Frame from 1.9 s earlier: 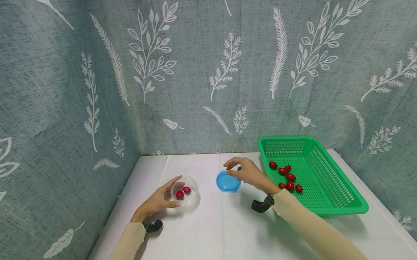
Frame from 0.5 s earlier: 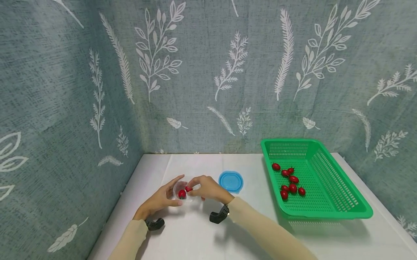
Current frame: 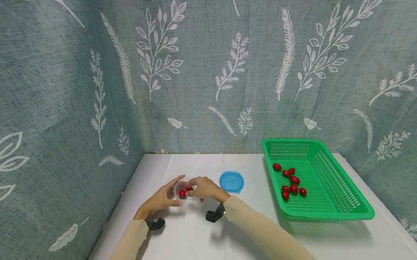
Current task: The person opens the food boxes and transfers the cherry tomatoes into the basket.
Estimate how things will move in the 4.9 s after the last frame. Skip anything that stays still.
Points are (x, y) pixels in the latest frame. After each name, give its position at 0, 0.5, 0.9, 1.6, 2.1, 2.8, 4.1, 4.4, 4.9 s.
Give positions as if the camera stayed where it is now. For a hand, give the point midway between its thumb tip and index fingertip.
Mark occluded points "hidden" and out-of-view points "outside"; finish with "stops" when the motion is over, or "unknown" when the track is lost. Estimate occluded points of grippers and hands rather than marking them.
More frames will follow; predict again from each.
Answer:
red cherry tomato: (190, 189) (190, 189) hidden hidden hidden (189, 193) (196, 185) (198, 184) (200, 184)
right hand: (181, 190) (182, 191) (184, 196) (182, 198) (182, 197) (184, 194) (190, 187) (191, 186) (193, 185)

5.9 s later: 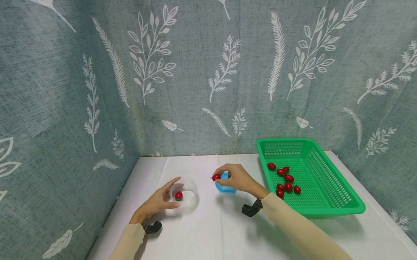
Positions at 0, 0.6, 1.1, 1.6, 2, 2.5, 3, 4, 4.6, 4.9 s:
red cherry tomato: (216, 177) (232, 173) (247, 168) (263, 165) (275, 163) (288, 163) (295, 167) hidden (305, 173) (305, 173)
right hand: (210, 178) (224, 174) (239, 170) (256, 167) (267, 164) (280, 164) (287, 167) (271, 163) (248, 163) (237, 166)

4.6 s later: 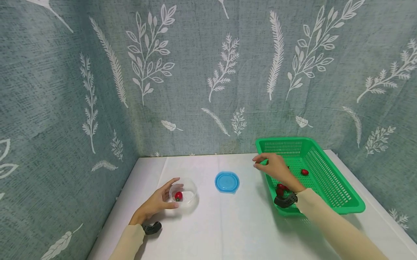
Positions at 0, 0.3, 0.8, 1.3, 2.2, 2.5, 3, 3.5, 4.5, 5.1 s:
red cherry tomato: (179, 196) (179, 196) (179, 196) (179, 196) (179, 196) (179, 196) (179, 196) (180, 199) (184, 196) (189, 188)
right hand: (248, 163) (237, 166) (220, 174) (204, 182) (184, 190) (180, 193) (175, 195) (175, 197) (176, 198) (180, 190)

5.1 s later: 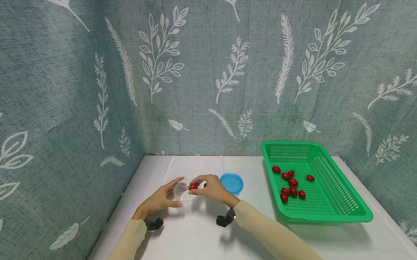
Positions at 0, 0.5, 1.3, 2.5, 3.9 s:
red cherry tomato: (194, 187) (203, 180) (219, 174) (256, 166) (301, 177)
right hand: (184, 189) (194, 181) (210, 175) (247, 167) (290, 178)

